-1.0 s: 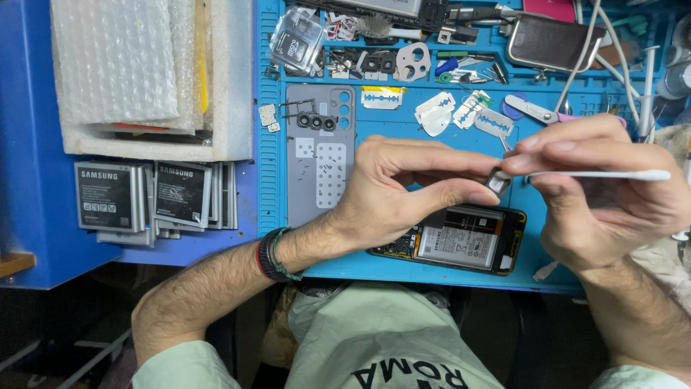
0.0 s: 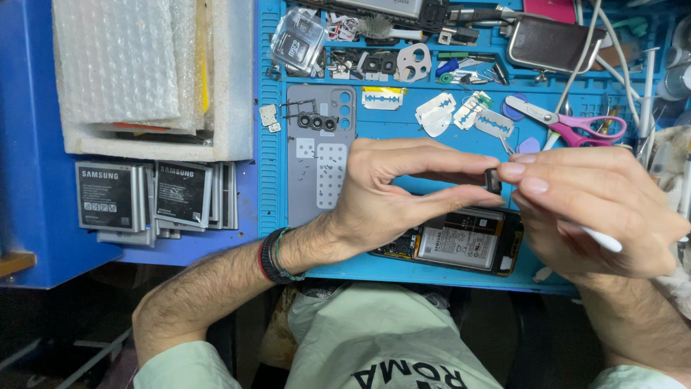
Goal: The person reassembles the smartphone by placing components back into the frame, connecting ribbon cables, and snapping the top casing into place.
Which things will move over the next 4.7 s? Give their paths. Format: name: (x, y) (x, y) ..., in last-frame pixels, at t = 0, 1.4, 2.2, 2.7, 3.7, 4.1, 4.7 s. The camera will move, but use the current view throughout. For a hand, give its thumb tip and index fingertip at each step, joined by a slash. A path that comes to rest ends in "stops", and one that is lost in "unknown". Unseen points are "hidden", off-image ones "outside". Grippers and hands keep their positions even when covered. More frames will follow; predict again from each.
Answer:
small black and silver phone speaker module: (492, 180) (489, 177) (485, 171) (484, 168) (494, 176) (496, 170) (486, 128)
white cotton swab: (564, 214) (554, 210) (554, 210) (559, 205) (556, 177) (549, 148) (522, 123)
left hand: (489, 206)/(490, 171) (489, 202)/(485, 170) (489, 197)/(482, 164) (488, 195)/(478, 162) (493, 207)/(492, 166) (496, 199)/(495, 158) (476, 152)/(492, 115)
right hand: (527, 198)/(532, 191) (516, 194)/(521, 181) (514, 198)/(519, 182) (520, 192)/(528, 180) (517, 177)/(514, 173) (518, 162)/(519, 169) (498, 126)/(503, 140)

